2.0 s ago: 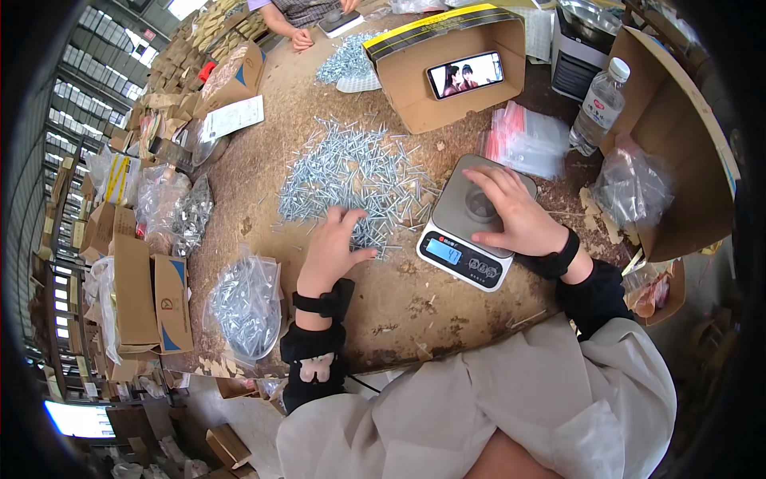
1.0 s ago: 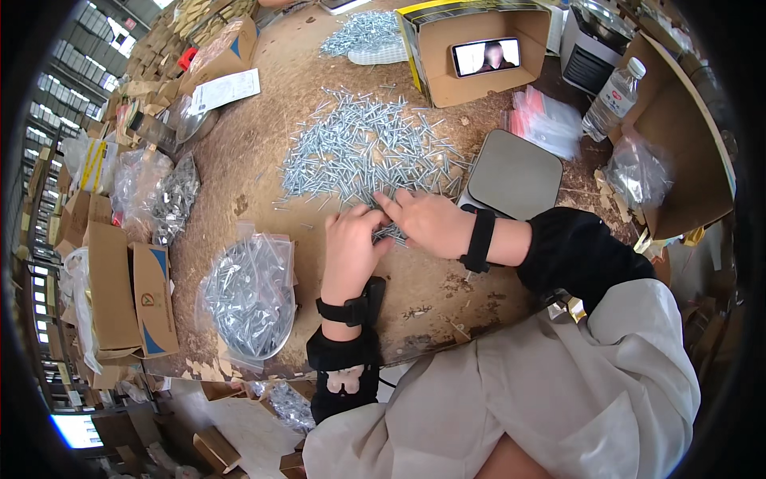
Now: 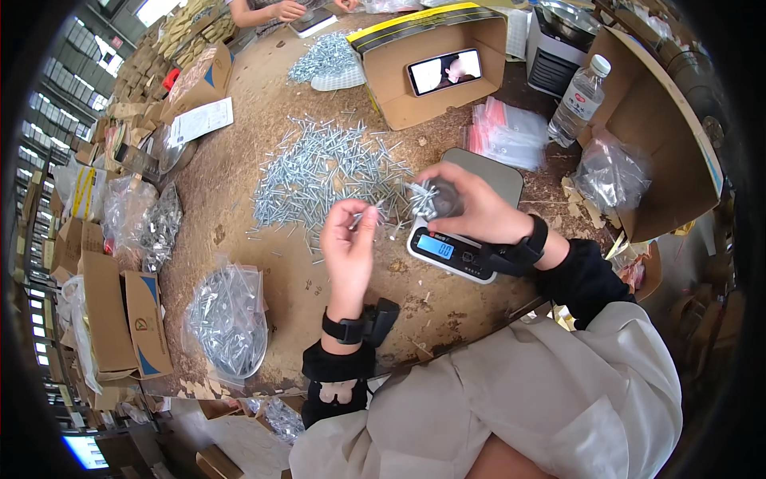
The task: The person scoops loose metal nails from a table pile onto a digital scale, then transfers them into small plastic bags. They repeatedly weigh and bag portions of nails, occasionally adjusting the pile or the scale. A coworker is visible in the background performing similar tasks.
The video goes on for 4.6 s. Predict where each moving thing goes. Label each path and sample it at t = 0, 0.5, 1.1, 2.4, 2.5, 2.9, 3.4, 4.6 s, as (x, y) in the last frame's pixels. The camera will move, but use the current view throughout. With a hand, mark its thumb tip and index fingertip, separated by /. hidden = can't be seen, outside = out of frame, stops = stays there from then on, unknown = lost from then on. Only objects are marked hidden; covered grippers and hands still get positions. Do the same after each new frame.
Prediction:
small clear plastic cup: (439, 198) (472, 196) (472, 196) (472, 196) (472, 196) (472, 196) (472, 196) (493, 242)
small clear zip bag: hidden hidden (505, 140) (454, 278) (456, 283) (456, 299) (454, 294) (458, 284)
portion of silver nails: (424, 199) (471, 195) (471, 195) (471, 195) (471, 195) (471, 195) (471, 195) (472, 269)
left hand: (374, 210)/(369, 209) (323, 224)/(319, 226) (327, 226)/(323, 222) (456, 274)/(444, 268) (462, 296)/(459, 275) (448, 284)/(459, 274) (470, 321)/(474, 282) (492, 296)/(487, 255)
right hand: (432, 230)/(419, 181) (512, 123)/(500, 104) (517, 137)/(516, 134) (470, 268)/(458, 257) (471, 276)/(460, 267) (473, 282)/(466, 273) (471, 303)/(476, 286) (490, 263)/(453, 209)

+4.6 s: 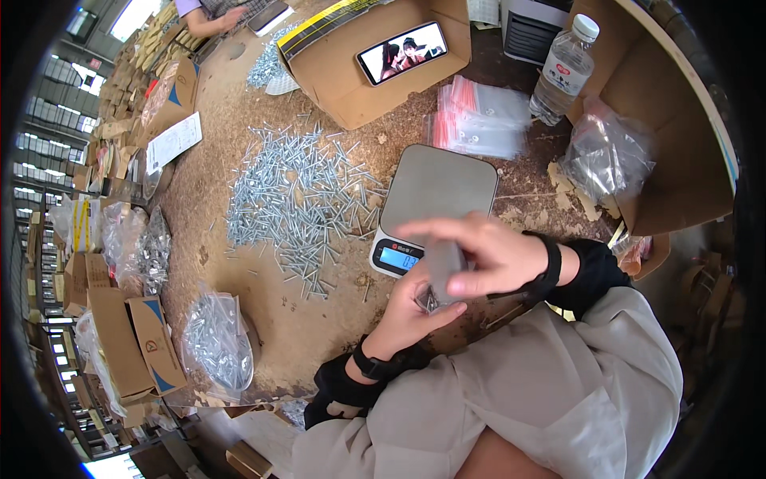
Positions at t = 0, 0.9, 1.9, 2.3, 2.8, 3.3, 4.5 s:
small clear plastic cup: (445, 271) (440, 202) (440, 202) (440, 202) (440, 202) (455, 213) (431, 197)
small clear zip bag: (425, 299) (408, 295) (446, 301) (365, 304) (220, 359) hidden hidden
portion of silver nails: (429, 295) (411, 299) (453, 297) (370, 304) (218, 360) hidden hidden
left hand: (464, 310)/(457, 265) (414, 311)/(425, 267) (425, 308)/(422, 306) (327, 305)/(328, 308) (217, 365)/(215, 365) (224, 352)/(199, 352) (312, 239)/(305, 233)
right hand: (441, 296)/(401, 231) (424, 303)/(427, 287) (435, 313)/(441, 305) (444, 291)/(453, 286) (445, 267)/(443, 268) (445, 232)/(438, 207) (435, 227)/(417, 171)

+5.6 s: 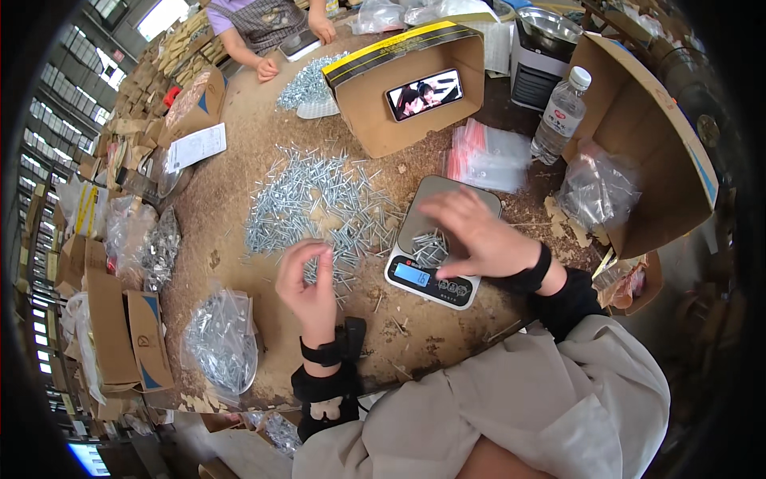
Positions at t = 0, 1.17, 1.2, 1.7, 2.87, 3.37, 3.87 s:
left hand: (329, 250)/(323, 248) (347, 255)/(340, 250) (349, 257)/(342, 252) (362, 266)/(354, 260) (378, 272)/(374, 264) (381, 275)/(376, 266) (372, 269)/(370, 261)
right hand: (439, 263)/(425, 207) (507, 159)/(510, 159) (507, 159)/(511, 160) (456, 146)/(444, 113) (436, 98)/(429, 74) unknown

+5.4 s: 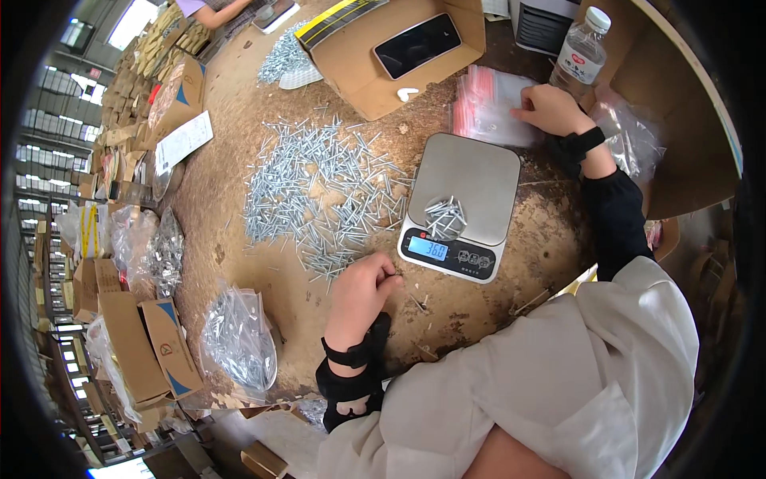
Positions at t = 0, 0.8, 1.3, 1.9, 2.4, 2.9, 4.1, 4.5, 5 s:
digital scale: (460, 207) (458, 209) (467, 234) stops
small clear zip bag: hidden hidden hidden hidden hidden (507, 104) (500, 122) (499, 125) (500, 129)
left hand: (398, 280)/(388, 273) (406, 294)/(399, 288) (367, 244)/(360, 242) (375, 247)/(364, 240) (378, 248)/(371, 235) (385, 240)/(374, 236) (348, 248)/(340, 245) (361, 236)/(355, 238) (463, 277)/(450, 222)
right hand: (512, 113)/(529, 109) (470, 163)/(444, 129) (462, 186)/(434, 160) (507, 113)/(502, 112) (509, 101)/(510, 98) (509, 99)/(513, 97) (509, 106)/(514, 106) (507, 110)/(512, 108) (511, 112)/(517, 116)

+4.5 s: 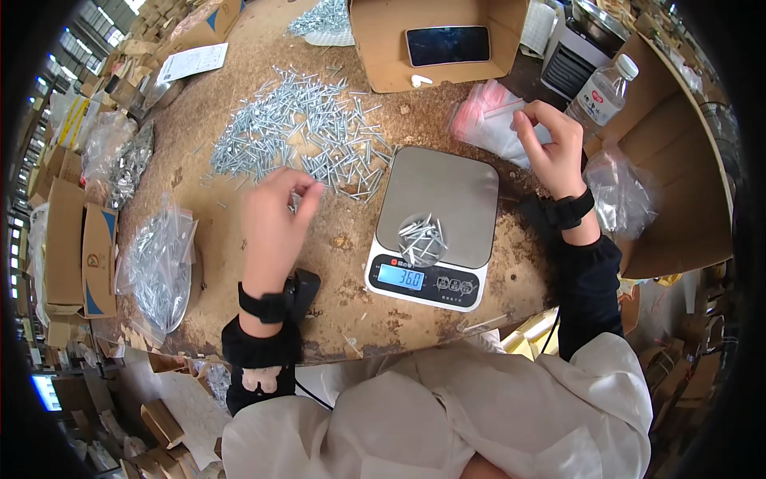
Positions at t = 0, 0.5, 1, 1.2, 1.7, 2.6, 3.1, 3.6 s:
small clear plastic cup: (423, 241) (423, 241) (420, 198) (421, 199) (426, 208) stops
small clear zip bag: (503, 129) (502, 132) (507, 130) (510, 128) (504, 133) (452, 342) (446, 332) (421, 327)
portion of silver nails: (423, 238) (423, 238) (420, 196) (421, 198) (426, 207) stops
left hand: (322, 194)/(315, 195) (419, 271)/(423, 202) (419, 230)/(422, 163) (419, 232)/(425, 170) (426, 244)/(419, 165) (432, 371)/(443, 360) (429, 375)/(427, 363) (431, 352)/(438, 305)
right hand: (515, 117)/(520, 118) (519, 119)/(523, 125) (521, 118)/(526, 123) (519, 120)/(526, 120) (526, 128)/(522, 131) (459, 356)/(450, 355) (453, 349)/(430, 364) (447, 349)/(437, 345)

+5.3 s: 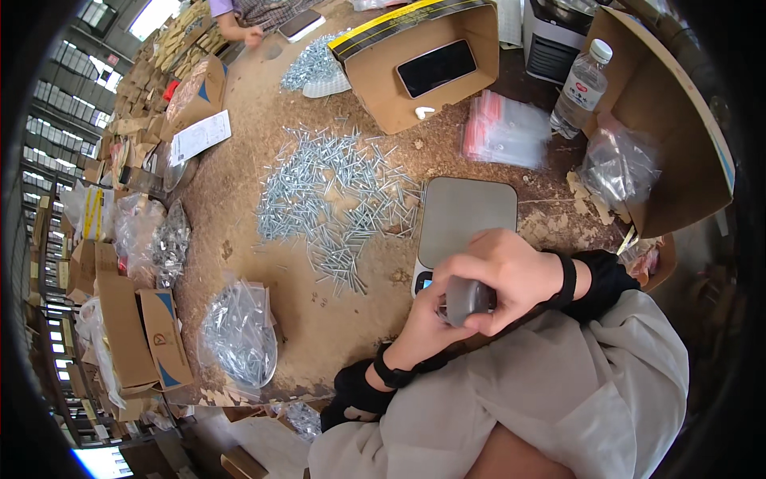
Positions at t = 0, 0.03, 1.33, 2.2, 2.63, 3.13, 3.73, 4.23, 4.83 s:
small clear plastic cup: (469, 299) (470, 299) (463, 222) (463, 222) (463, 222) (463, 222) (463, 222) (463, 222) (439, 242)
small clear zip bag: (444, 314) (444, 314) (444, 288) (453, 298) (209, 337) hidden hidden hidden hidden
portion of silver nails: (448, 311) (445, 312) (444, 291) (457, 294) (209, 336) hidden hidden hidden hidden
portion of silver nails: hidden hidden hidden hidden hidden hidden (326, 234) (341, 230) (439, 234)
left hand: (483, 323)/(469, 278) (484, 323)/(469, 278) (439, 287)/(439, 281) (424, 296)/(423, 302) (192, 350)/(197, 341) (231, 334)/(218, 334) (357, 261)/(320, 226) (359, 235)/(341, 222) (439, 224)/(424, 221)
right hand: (467, 323)/(439, 279) (469, 322)/(440, 276) (458, 309)/(463, 295) (493, 306)/(502, 296) (514, 263)/(524, 254) (487, 267)/(500, 262) (474, 246)/(455, 193) (473, 246)/(458, 192) (439, 268)/(433, 218)

